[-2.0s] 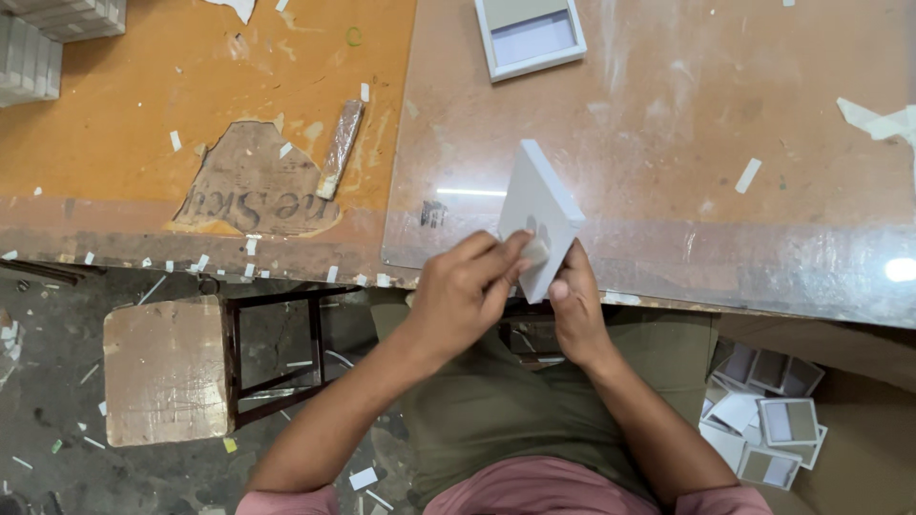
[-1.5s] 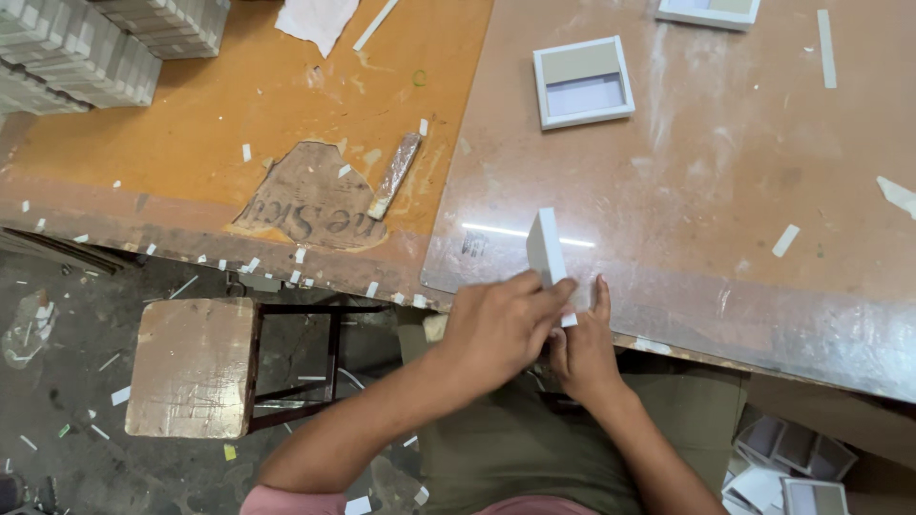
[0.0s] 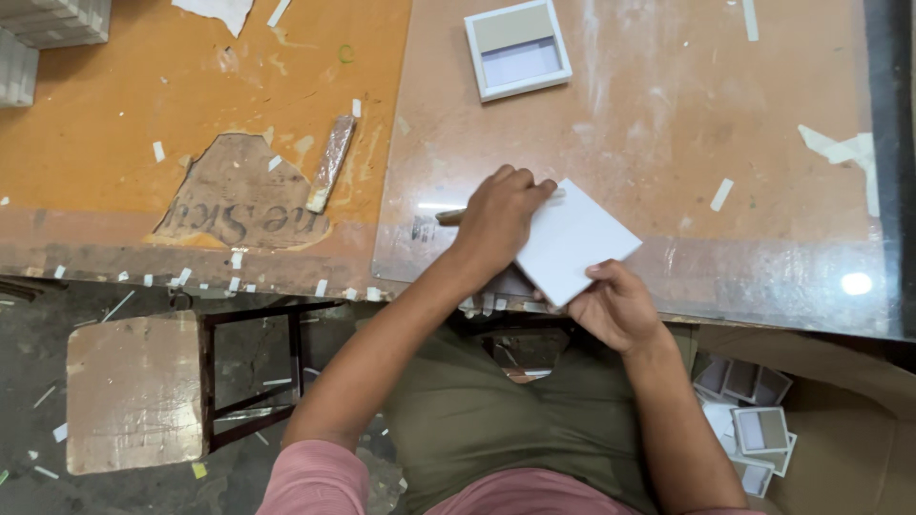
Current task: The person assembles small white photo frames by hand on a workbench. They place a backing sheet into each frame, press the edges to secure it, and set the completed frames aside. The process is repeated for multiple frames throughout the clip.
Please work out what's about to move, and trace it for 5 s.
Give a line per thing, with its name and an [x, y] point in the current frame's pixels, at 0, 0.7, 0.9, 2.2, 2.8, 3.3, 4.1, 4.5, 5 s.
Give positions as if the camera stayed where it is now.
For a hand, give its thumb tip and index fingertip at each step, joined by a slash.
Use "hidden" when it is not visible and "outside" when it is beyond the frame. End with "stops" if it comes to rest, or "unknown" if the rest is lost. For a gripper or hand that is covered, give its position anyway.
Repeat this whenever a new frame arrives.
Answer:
small white photo frame: [575, 243] [562, 234] [544, 220] [858, 400] [813, 428] [778, 450] stops
small white photo frame: [517, 49] [517, 49] [517, 49] [517, 49] [535, 164] [561, 196] [540, 213] [558, 229] [538, 235]
flat wooden pressing stick: [494, 209] [507, 184] [502, 249] [424, 287] [444, 246] [460, 191] [450, 276] [474, 241] [515, 290]
left hand: [532, 202]/[553, 183] [557, 188]/[572, 164] [544, 253]/[560, 228] [457, 287]/[475, 265] [463, 248]/[464, 227] [498, 186]/[503, 168] [471, 272]/[471, 249] [529, 234]/[549, 190] [545, 286]/[561, 251]
right hand: [591, 264]/[552, 243] [534, 280]/[617, 210] [535, 279]/[615, 215] [762, 381]/[882, 336] [508, 233]/[514, 202] [506, 270]/[524, 227] [537, 253]/[537, 227] [588, 278]/[558, 254] [524, 296]/[539, 269]

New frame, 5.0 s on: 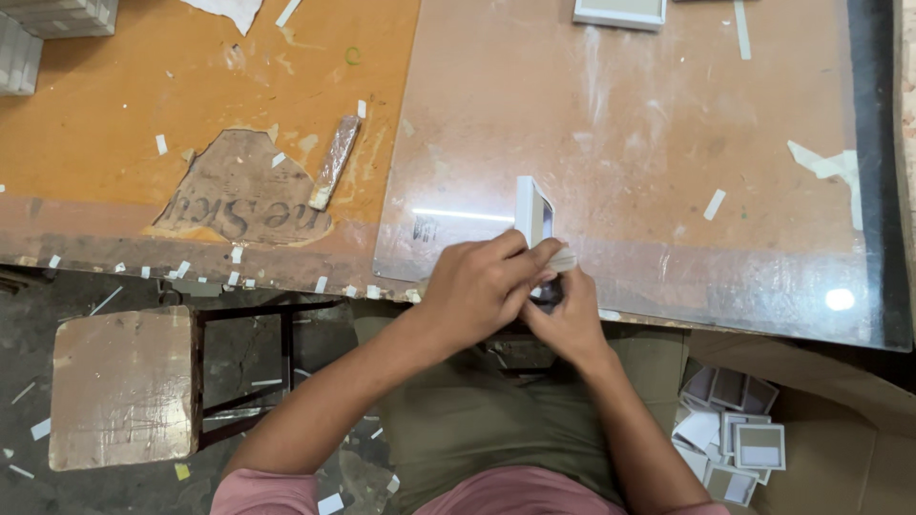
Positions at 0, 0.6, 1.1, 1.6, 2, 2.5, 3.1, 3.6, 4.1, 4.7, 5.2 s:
small white photo frame: [535, 229] [537, 267] [525, 242] [518, 254] [518, 305] [511, 269] [532, 251] [540, 199] [538, 186] [531, 199] [850, 418]
flat wooden pressing stick: [515, 278] [473, 186] [496, 294] [497, 302] [473, 220] [506, 302] [423, 152] [476, 159] [501, 263] [503, 218] [425, 257]
left hand: [544, 275]/[560, 240] [515, 177]/[512, 152] [547, 317]/[545, 248] [541, 302]/[549, 274] [517, 206]/[511, 194] [536, 307]/[538, 265] [459, 142]/[452, 119] [519, 155]/[533, 144] [534, 257]/[550, 237] [544, 251]/[556, 240] [464, 259]/[473, 246]
right hand: [520, 289]/[535, 264] [524, 285]/[544, 237] [524, 342]/[528, 246] [510, 333]/[501, 280] [512, 325]/[515, 275] [531, 342]/[519, 307] [568, 289]/[547, 271] [521, 264]/[588, 181] [534, 251]/[593, 176] [537, 264]/[595, 186] [760, 377]/[814, 354]

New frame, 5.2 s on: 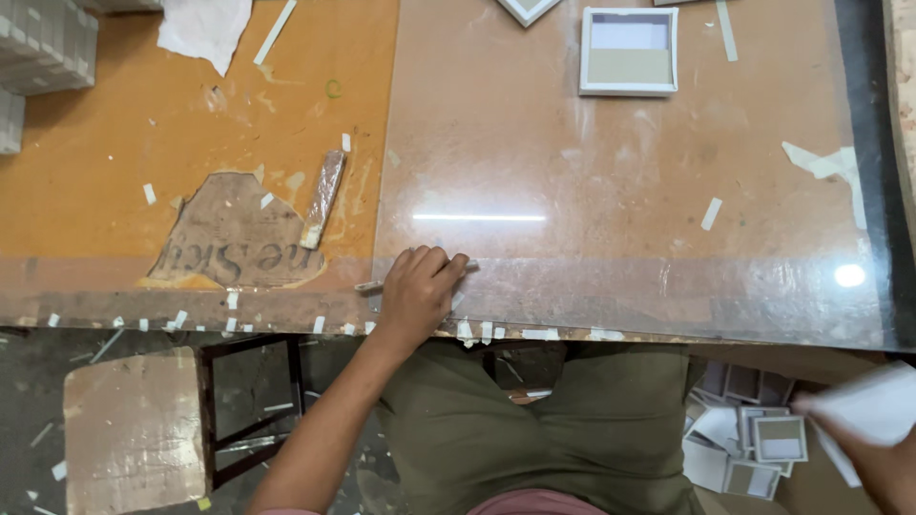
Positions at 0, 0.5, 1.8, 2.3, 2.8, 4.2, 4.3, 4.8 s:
small white photo frame: [866, 415] hidden [766, 431] stops
small white photo frame: [628, 50] [593, 116] [548, 254] [545, 261] [554, 262] [520, 265] [520, 265] [518, 256]
flat wooden pressing stick: [417, 278] [422, 273] [472, 309] [452, 314] [451, 296] [508, 317] [502, 324] [478, 269]
left hand: [456, 276]/[464, 262] [450, 275]/[454, 255] [487, 323]/[509, 294] [483, 322]/[507, 293] [473, 266]/[473, 270] [530, 320]/[544, 285] [535, 318]/[546, 284] [503, 268]/[505, 240]
right hand: [770, 372]/[824, 346] [551, 167]/[562, 126] [527, 321]/[530, 252] [524, 318]/[528, 255] [498, 264]/[519, 259] [542, 324]/[523, 299] [549, 317]/[524, 298] [524, 329]/[520, 287]

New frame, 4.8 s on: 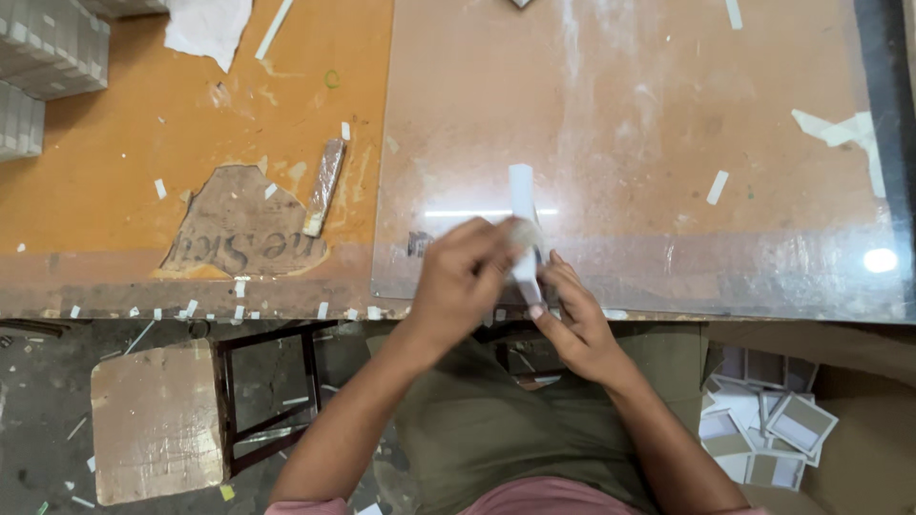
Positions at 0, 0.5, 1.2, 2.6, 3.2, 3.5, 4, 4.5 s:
small white photo frame: [527, 236] [517, 258] [463, 257] [522, 241] [516, 244] [541, 248] [544, 241] [539, 250]
flat wooden pressing stick: [490, 252] [446, 237] [470, 293] [473, 303] [438, 292] [423, 285] [430, 216] [440, 279]
left hand: [515, 251]/[517, 222] [482, 211]/[486, 208] [495, 294]/[488, 261] [493, 287]/[490, 270] [457, 278]/[462, 255] [431, 274]/[431, 255] [480, 224]/[476, 203] [473, 280]/[492, 262]
right hand: [537, 313]/[534, 272] [531, 304]/[511, 267] [504, 304]/[504, 288] [503, 299]/[506, 288] [509, 307]/[513, 297] [571, 310]/[571, 268] [508, 290]/[512, 245] [512, 300]/[549, 260]

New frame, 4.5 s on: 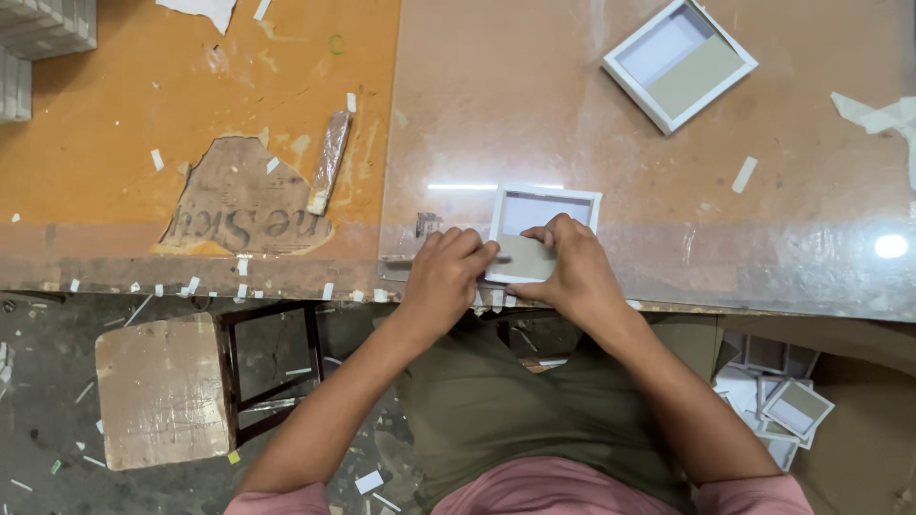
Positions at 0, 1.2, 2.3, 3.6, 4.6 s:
small white photo frame: [542, 236] [539, 235] [560, 253] [522, 243] [550, 234]
flat wooden pressing stick: [441, 263] [440, 231] [469, 166] [456, 230] [447, 189]
left hand: [474, 265]/[494, 247] [482, 226]/[498, 212] [494, 144]/[505, 111] [482, 205]/[489, 197] [459, 175]/[451, 138]
right hand: [513, 286]/[552, 247] [513, 289]/[552, 247] [572, 318]/[562, 268] [558, 251]/[525, 240] [566, 246]/[628, 207]

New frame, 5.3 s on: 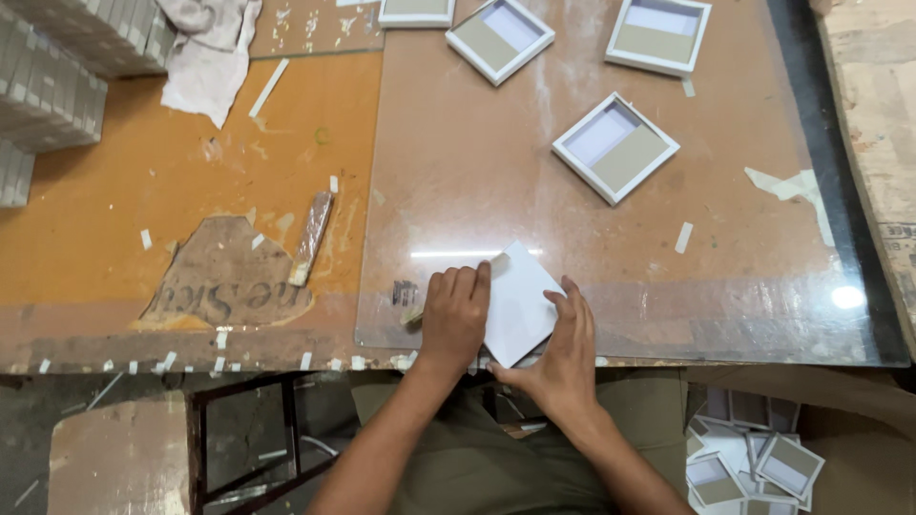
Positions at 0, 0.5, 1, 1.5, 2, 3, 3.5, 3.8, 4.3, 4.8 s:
small white photo frame: [515, 303] [515, 298] [518, 299] [530, 278] [865, 492] hidden hidden hidden hidden hidden
small white photo frame: [614, 147] [614, 147] [614, 147] [614, 147] [614, 147] [546, 260] [494, 292] [496, 291] [495, 291] [503, 284]
flat wooden pressing stick: [451, 293] [463, 304] [490, 368] [500, 333] [586, 418] [476, 345] [427, 308] [425, 259] [421, 343] [430, 374]
left hand: [480, 290]/[483, 261] [487, 308]/[490, 298] [523, 376]/[544, 362] [500, 329]/[506, 315] [606, 387]/[616, 385] [521, 347]/[533, 331] [437, 316]/[446, 290] [455, 259]/[468, 243] [451, 349]/[471, 326] [447, 377]/[465, 361]
right hand: [496, 368]/[555, 289] [510, 364]/[562, 293] [519, 361]/[587, 287] [532, 376]/[558, 327] [719, 362]/[745, 336] [547, 255]/[545, 245] [523, 366]/[519, 333] [502, 347]/[526, 326] [504, 349]/[523, 332] [499, 338]/[520, 326]

